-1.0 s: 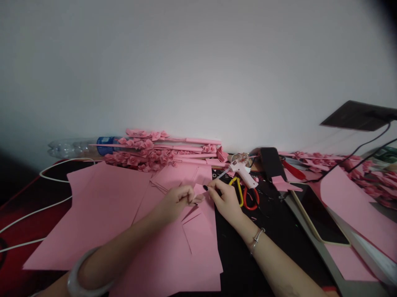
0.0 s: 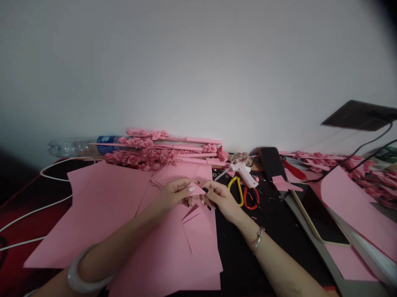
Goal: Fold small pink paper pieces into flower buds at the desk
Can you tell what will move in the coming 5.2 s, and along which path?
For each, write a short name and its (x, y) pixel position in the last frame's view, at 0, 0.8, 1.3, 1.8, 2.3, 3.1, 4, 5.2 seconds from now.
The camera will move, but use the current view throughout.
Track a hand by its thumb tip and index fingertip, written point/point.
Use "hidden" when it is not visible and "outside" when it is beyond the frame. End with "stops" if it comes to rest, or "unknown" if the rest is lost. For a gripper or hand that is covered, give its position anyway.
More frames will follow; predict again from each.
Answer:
small pink paper square: (197, 190) (198, 199) (198, 202) (197, 202) (198, 201) (198, 198) (198, 199) (197, 195)
left hand: (197, 189)/(199, 188) (199, 200)/(201, 194) (200, 205)/(204, 200) (198, 203)/(201, 186) (199, 200)/(202, 188) (197, 203)/(201, 184) (196, 196)/(195, 196) (191, 191)/(198, 187)
right hand: (205, 190)/(203, 193) (203, 205)/(202, 200) (199, 200)/(202, 201) (199, 195)/(202, 197) (198, 194)/(202, 196) (201, 189)/(203, 194) (198, 195)/(203, 196) (198, 193)/(201, 199)

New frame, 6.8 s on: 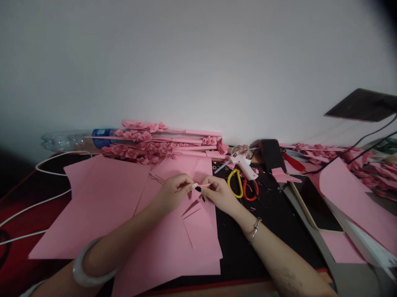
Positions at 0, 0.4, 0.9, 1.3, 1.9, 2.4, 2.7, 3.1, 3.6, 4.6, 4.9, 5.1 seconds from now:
small pink paper square: (198, 189) (198, 192) (201, 184) (198, 185) (195, 178) (194, 180) (194, 180) (192, 179) (191, 179) stops
left hand: (194, 185)/(193, 190) (195, 186)/(194, 191) (196, 189)/(197, 192) (196, 187)/(195, 192) (197, 182)/(196, 180) (198, 183)/(198, 181) (198, 184)/(199, 181) (196, 181)/(199, 178) (196, 181)/(198, 179) (197, 184)/(197, 180) (196, 184)/(197, 181) (196, 183)/(195, 182)
right hand: (198, 187)/(203, 191) (200, 183)/(204, 190) (205, 178)/(207, 185) (203, 181)/(201, 186) (209, 179)/(204, 164) (209, 180)/(201, 173) (209, 180)/(202, 177) (207, 185)/(198, 182) (205, 187)/(196, 184) (206, 190)/(194, 182) (206, 191)/(193, 180) (206, 191)/(193, 180)

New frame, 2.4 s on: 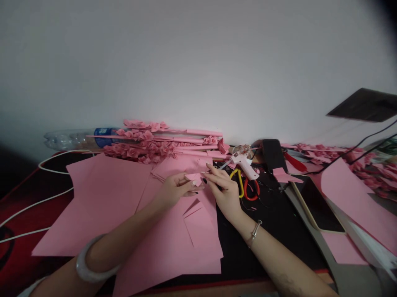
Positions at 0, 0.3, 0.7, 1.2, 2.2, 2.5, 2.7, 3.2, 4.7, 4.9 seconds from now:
small pink paper square: (195, 179) (195, 179) (193, 178) (192, 179) (191, 177) (191, 176) (190, 176) (196, 177) (199, 186) (199, 189)
left hand: (199, 183)/(199, 180) (199, 183)/(200, 181) (197, 181)/(200, 177) (197, 181)/(199, 179) (198, 183)/(198, 179) (197, 183)/(198, 181) (197, 183)/(196, 181) (198, 183)/(197, 181) (203, 193)/(198, 181) (204, 197)/(201, 183)
right hand: (210, 180)/(202, 173) (210, 180)/(203, 176) (208, 184)/(199, 182) (206, 186)/(197, 184) (207, 189)/(195, 182) (207, 190)/(194, 180) (207, 191)/(194, 179) (207, 182)/(206, 164) (202, 186)/(207, 195) (201, 187)/(209, 197)

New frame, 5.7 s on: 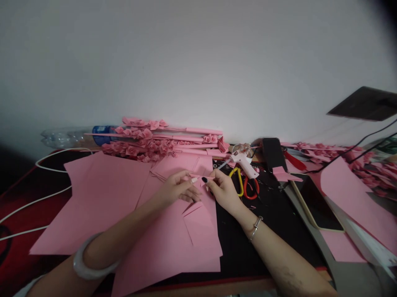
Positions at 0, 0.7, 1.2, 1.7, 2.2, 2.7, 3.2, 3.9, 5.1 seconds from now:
small pink paper square: (199, 181) (198, 187) (198, 187) (199, 188) (198, 188) (197, 189) (198, 189) (197, 189) (194, 185)
left hand: (198, 179)/(197, 180) (202, 186)/(196, 181) (202, 189)/(196, 182) (202, 187)/(193, 183) (203, 191)/(191, 184) (202, 192)/(191, 185) (202, 191)/(192, 185) (203, 193)/(192, 185) (201, 189)/(189, 182)
right hand: (205, 179)/(209, 185) (202, 183)/(205, 189) (201, 183)/(205, 187) (200, 184)/(206, 187) (201, 181)/(204, 184) (200, 184)/(206, 192) (201, 183)/(206, 192) (201, 184)/(206, 194) (199, 183)/(203, 197)

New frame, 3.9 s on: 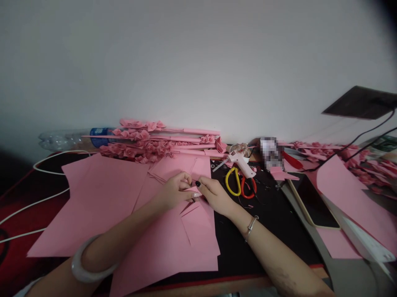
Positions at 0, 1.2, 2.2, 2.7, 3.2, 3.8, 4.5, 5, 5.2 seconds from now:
small pink paper square: (195, 189) (192, 186) (193, 182) (192, 177) stops
left hand: (200, 193)/(189, 186) (198, 189)/(187, 182) (198, 187)/(189, 177) (196, 184)/(197, 182) (197, 185)/(197, 186) (197, 183)/(198, 184) (193, 176)/(195, 183) (195, 182)/(197, 184) (196, 184)/(197, 187)
right hand: (198, 184)/(203, 193) (196, 183)/(200, 197) (199, 179)/(203, 191) (197, 181)/(195, 193) (200, 179)/(197, 174) (203, 180)/(194, 175) (202, 185)/(192, 180) (203, 187)/(191, 180) (205, 180)/(198, 174)

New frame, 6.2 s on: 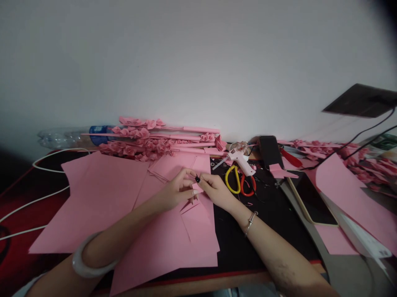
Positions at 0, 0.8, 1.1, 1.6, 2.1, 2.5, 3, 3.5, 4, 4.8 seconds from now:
small pink paper square: (197, 187) (196, 183) (196, 183) (194, 177) (194, 177) (193, 178) stops
left hand: (198, 190)/(197, 180) (199, 185)/(197, 177) (198, 184)/(195, 175) (193, 180)/(196, 172) (192, 180)/(193, 168) (193, 182)/(195, 175) stops
right hand: (197, 180)/(206, 190) (200, 176)/(205, 188) (199, 176)/(203, 189) (200, 177)/(198, 188) (202, 179)/(194, 173) (199, 181)/(193, 174) (199, 181)/(193, 176) stops

